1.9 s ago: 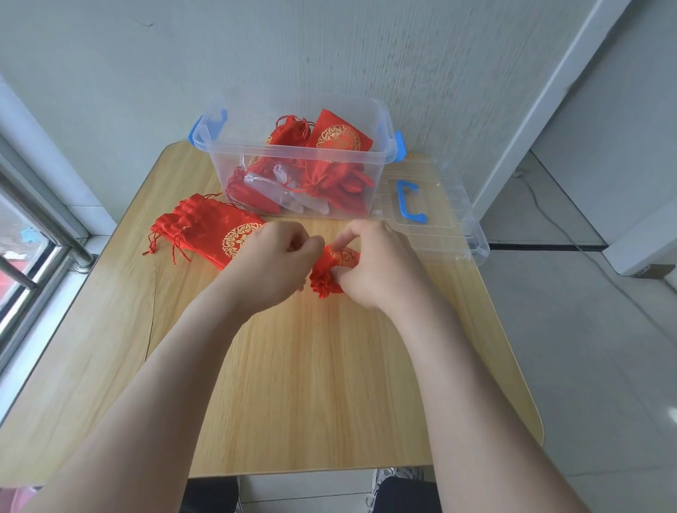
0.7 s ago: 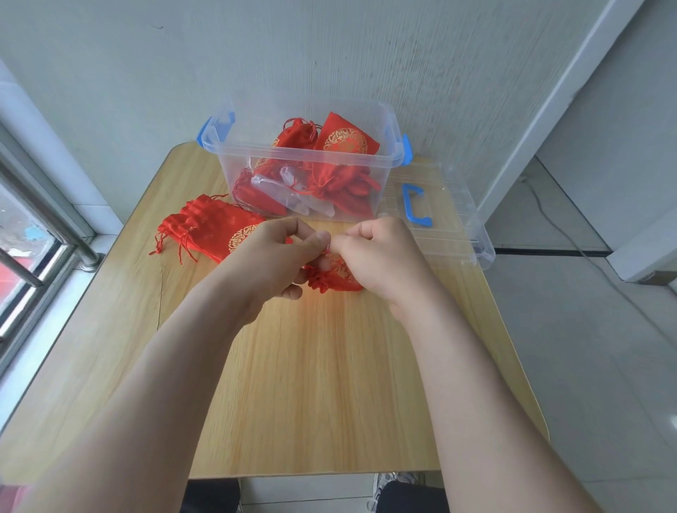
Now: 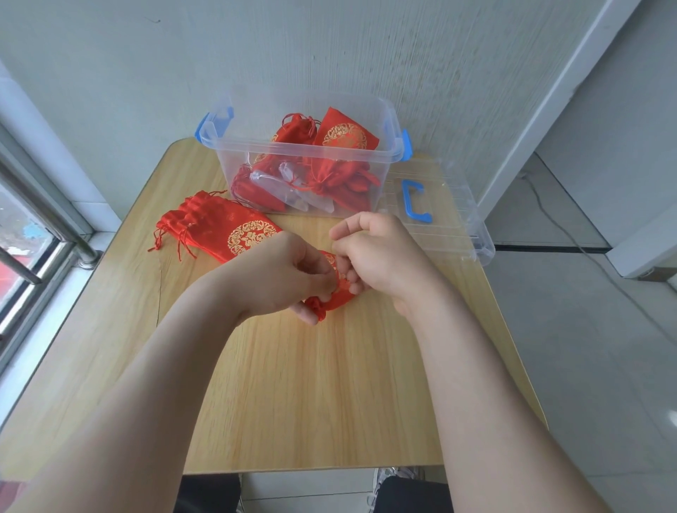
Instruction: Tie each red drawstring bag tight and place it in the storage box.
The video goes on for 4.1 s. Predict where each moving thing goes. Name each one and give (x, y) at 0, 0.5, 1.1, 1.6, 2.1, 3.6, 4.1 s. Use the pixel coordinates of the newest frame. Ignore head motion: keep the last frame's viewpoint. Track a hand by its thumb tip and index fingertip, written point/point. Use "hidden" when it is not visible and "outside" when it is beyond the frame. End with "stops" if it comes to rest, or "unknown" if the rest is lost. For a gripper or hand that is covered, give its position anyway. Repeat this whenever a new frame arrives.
red drawstring bag with gold emblem: (336, 283) (331, 266) (311, 274) (314, 265) (320, 265) (330, 259) (329, 270)
left hand: (327, 283)/(327, 299) (322, 261)/(319, 277) (314, 261)/(317, 270) (314, 251)/(311, 250) (320, 249)/(318, 247) (323, 244)/(327, 245) (320, 244)/(297, 273)
right hand: (346, 249)/(330, 239) (343, 230)/(345, 211) (312, 273)/(308, 251) (324, 252)/(309, 256) (335, 254)/(329, 265) (337, 251)/(334, 251) (333, 254)/(328, 255)

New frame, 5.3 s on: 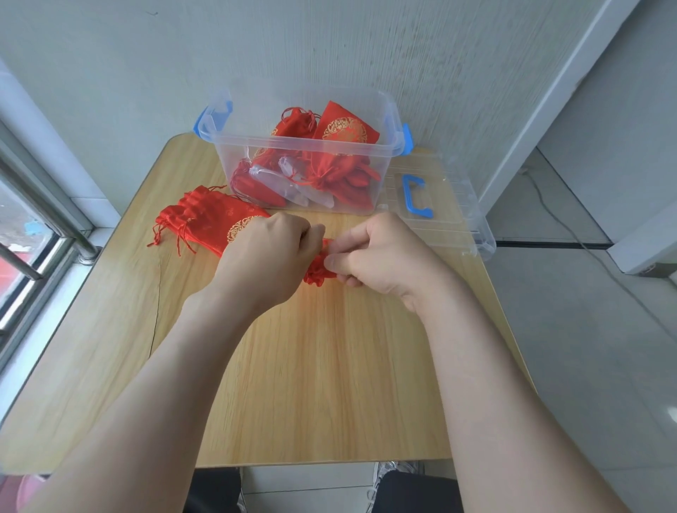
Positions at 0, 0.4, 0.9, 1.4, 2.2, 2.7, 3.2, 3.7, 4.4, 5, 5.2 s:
red drawstring bag with gold emblem: (322, 264) (324, 257) (332, 246) (327, 186) (245, 140) stops
red drawstring bag with gold emblem: (226, 223) (226, 223) (226, 223) (226, 223) (235, 226) (268, 228) (297, 227) (329, 211) (320, 208) (311, 229) (313, 242)
left hand: (314, 223)/(285, 258) (304, 235)/(274, 260) (311, 197)/(303, 238) (232, 221)/(245, 210) (266, 249)/(240, 199) (291, 228)/(295, 206) (299, 216)/(301, 203) (278, 202)/(301, 193) (253, 194)/(276, 194) (239, 203)/(251, 200) (252, 206)/(254, 204)
right hand: (331, 263)/(327, 264) (328, 277)/(347, 281) (329, 269)/(333, 238) (338, 191)/(334, 200) (342, 113)/(360, 92) (321, 209)/(329, 200) (332, 230)/(327, 235) (363, 193)/(351, 211) (389, 197)/(372, 188) (395, 247)/(402, 231) (397, 249)/(404, 237)

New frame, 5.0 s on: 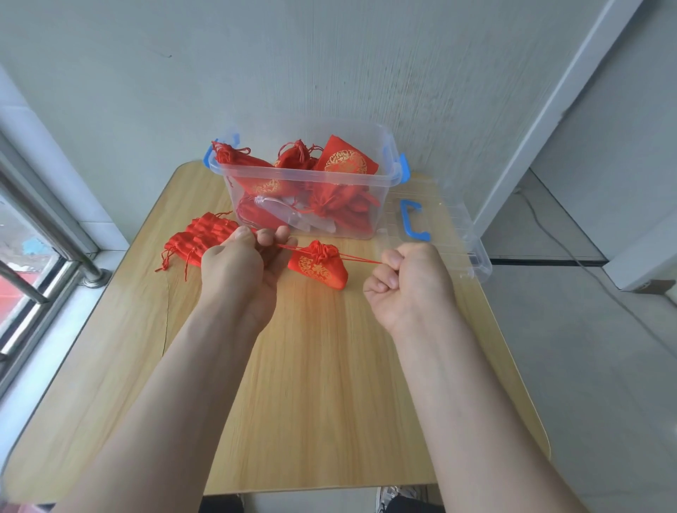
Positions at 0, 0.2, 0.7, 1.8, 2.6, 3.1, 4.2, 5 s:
red drawstring bag with gold emblem: (319, 264) (322, 274) (324, 308) (322, 315) (321, 310) (321, 306) (339, 282) (339, 275)
left hand: (247, 231)/(258, 230) (259, 234)/(261, 233) (310, 288)/(324, 287) (324, 293)/(332, 307) (333, 271)/(332, 292) (312, 281)/(325, 290) (334, 279)/(340, 282) (309, 247)/(327, 283)
right hand: (395, 273)/(401, 258) (397, 274)/(403, 263) (348, 284)/(336, 276) (351, 264)/(344, 242) (332, 286)/(327, 263) (323, 281)/(317, 281) (339, 252)/(328, 262) (344, 256)/(337, 265)

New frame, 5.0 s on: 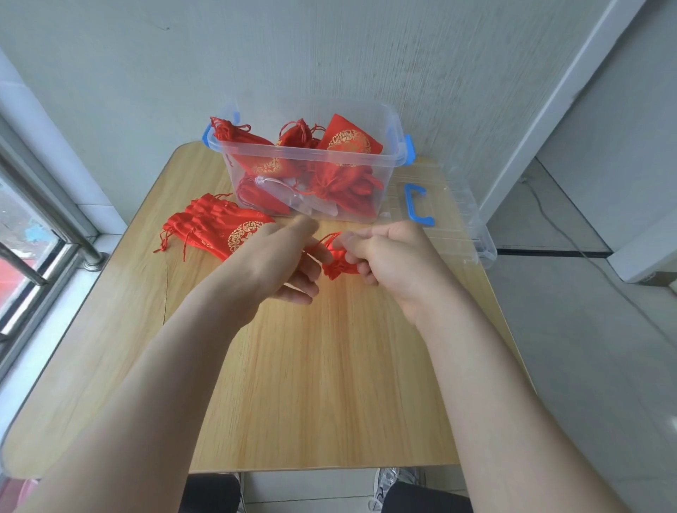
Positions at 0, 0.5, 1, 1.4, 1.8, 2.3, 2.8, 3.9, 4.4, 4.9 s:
red drawstring bag with gold emblem: (341, 257) (341, 262) (337, 268) (333, 268) (330, 261) (333, 269) (331, 271) (337, 267) (335, 269) (355, 290)
left hand: (310, 227)/(328, 265) (290, 240)/(289, 272) (269, 268)/(263, 274) (319, 304)/(308, 288) (316, 276)/(318, 292) (312, 267)/(295, 289) (314, 252)/(319, 271) (329, 244)/(331, 259) (318, 267)/(322, 278) (334, 276)/(334, 291)
right hand: (346, 238)/(339, 247) (370, 266)/(360, 268) (381, 292)/(370, 288) (343, 295)/(343, 283) (348, 266)/(348, 283) (347, 284)/(349, 299) (334, 270)/(334, 272) (344, 245)/(349, 265) (355, 251)/(339, 250) (347, 245)/(335, 231)

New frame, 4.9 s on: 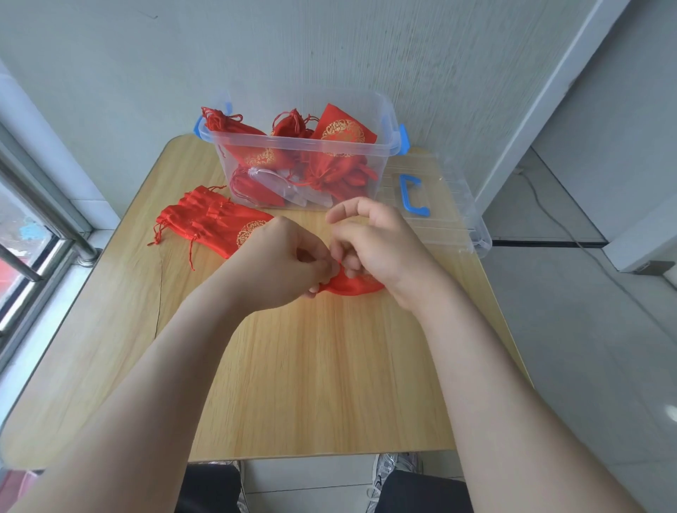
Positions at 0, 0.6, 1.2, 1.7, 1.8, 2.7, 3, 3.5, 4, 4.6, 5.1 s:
red drawstring bag with gold emblem: (349, 279) (321, 260) (320, 256) (336, 270) (348, 277) (349, 278) (343, 269) (338, 270) (340, 276) (339, 277) (338, 266)
left hand: (329, 266)/(329, 281) (314, 246)/(317, 261) (320, 260)/(312, 239) (316, 254)/(319, 239) (316, 256)/(320, 240) (318, 237)/(322, 237) (297, 219)/(284, 249) (308, 188)/(295, 245) (321, 220)/(311, 242) (296, 219)/(296, 238) (275, 222)/(287, 224)
right hand: (341, 235)/(329, 221) (317, 260)/(310, 245) (333, 259)/(310, 266) (335, 258)/(329, 263) (337, 261)/(328, 262) (333, 244)/(331, 240) (331, 246)/(330, 242) (324, 247)/(324, 244) (325, 247)/(326, 244) (327, 260)/(330, 234) (345, 274)/(329, 228)

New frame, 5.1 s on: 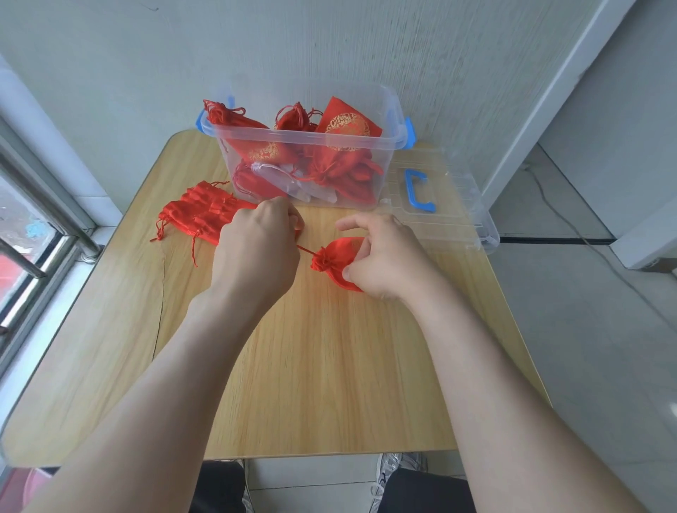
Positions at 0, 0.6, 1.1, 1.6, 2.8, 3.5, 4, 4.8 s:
red drawstring bag with gold emblem: (343, 262) (346, 245) (318, 140) (319, 104) (271, 126) (318, 132) stops
red drawstring bag with gold emblem: (219, 218) (219, 218) (219, 218) (238, 216) (245, 229) (264, 243) (306, 242) (305, 247)
left hand: (278, 217)/(291, 219) (286, 186)/(290, 202) (276, 234)/(276, 214) (283, 258)/(276, 229) (250, 246)/(205, 208) (282, 237)/(258, 182) (258, 228)/(292, 214) (228, 218)/(248, 219)
right hand: (350, 270)/(333, 224) (337, 228)/(336, 221) (341, 112)/(343, 130) (335, 78)/(352, 82) (275, 114)/(262, 106) (308, 229)/(301, 228) (342, 225)/(337, 218) (390, 228)/(372, 221)

